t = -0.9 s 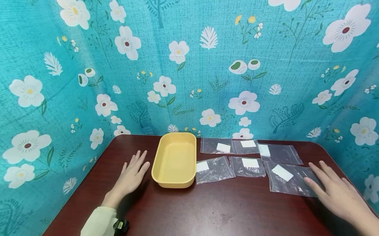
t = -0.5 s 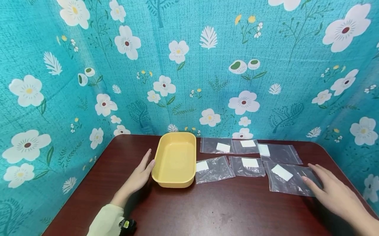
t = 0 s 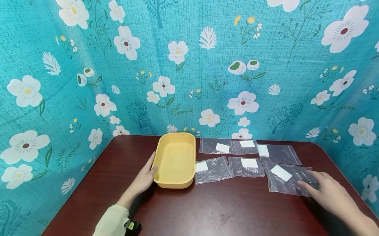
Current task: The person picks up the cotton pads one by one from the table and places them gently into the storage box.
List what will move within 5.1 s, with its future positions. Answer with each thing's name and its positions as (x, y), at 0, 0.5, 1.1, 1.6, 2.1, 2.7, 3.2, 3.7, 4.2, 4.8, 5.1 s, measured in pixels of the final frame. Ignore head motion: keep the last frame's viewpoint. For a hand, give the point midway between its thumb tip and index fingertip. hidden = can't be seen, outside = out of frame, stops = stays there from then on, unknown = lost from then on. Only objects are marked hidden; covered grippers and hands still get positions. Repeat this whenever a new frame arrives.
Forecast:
clear zip bag with white cotton pad: (288, 179) (288, 179) (287, 179) (288, 181) (289, 181) (290, 180) (289, 175) (275, 168) (247, 159) (211, 155) (193, 156)
right hand: (307, 178) (301, 182) (302, 189) (304, 189) (306, 189) (310, 185) (311, 180) (295, 169) (267, 157) (226, 150) (208, 151)

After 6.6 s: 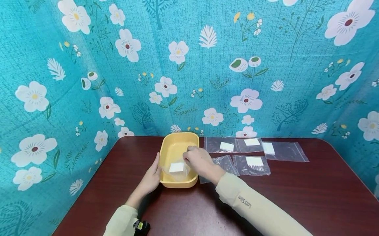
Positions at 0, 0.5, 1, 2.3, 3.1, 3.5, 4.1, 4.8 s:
right hand: (192, 161) (190, 165) (182, 162) (231, 170) (265, 168) (265, 168) stops

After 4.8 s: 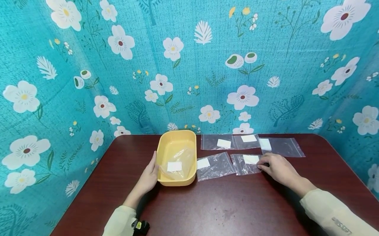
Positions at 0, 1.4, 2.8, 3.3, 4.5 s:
small clear zip bag with white cotton pad: (247, 164) (247, 164) (242, 151) (236, 150) (181, 158)
right hand: (262, 168) (262, 167) (259, 151) (252, 150) (196, 155)

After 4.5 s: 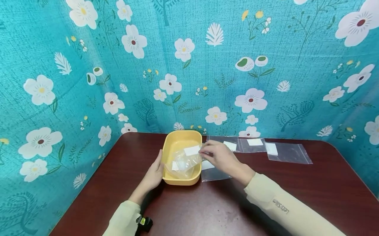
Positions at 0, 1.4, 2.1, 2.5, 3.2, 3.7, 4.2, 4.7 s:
small clear zip bag with white cotton pad: (188, 158) (180, 163) stops
clear zip bag with white cotton pad: (213, 172) (213, 172) (213, 172) (213, 172) (213, 172) (213, 172) (213, 172) (220, 168)
right hand: (203, 155) (191, 161) (192, 163) (192, 163) (205, 161) (230, 165) (236, 167) (232, 169)

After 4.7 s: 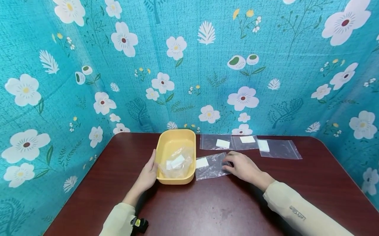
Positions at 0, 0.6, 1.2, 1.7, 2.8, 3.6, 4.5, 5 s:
clear zip bag with white cotton pad: (213, 167) (213, 167) (212, 166) (212, 167) (211, 168) (211, 167) (216, 160) (220, 150)
right hand: (226, 166) (222, 168) (222, 169) (223, 170) (223, 169) (225, 168) (232, 161) (237, 151)

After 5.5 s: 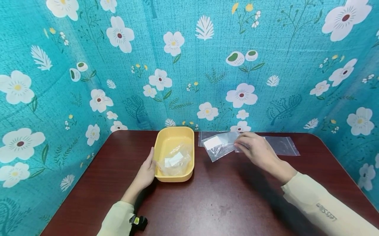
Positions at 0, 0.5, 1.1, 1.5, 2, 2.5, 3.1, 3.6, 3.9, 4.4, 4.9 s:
clear zip bag with white cotton pad: (221, 146) (210, 148) (190, 151) (179, 156) (174, 158) (173, 159) (174, 161) stops
right hand: (238, 145) (226, 147) (206, 148) (194, 151) (187, 152) (186, 154) (186, 156) (188, 155) (194, 152) (218, 148) (251, 144)

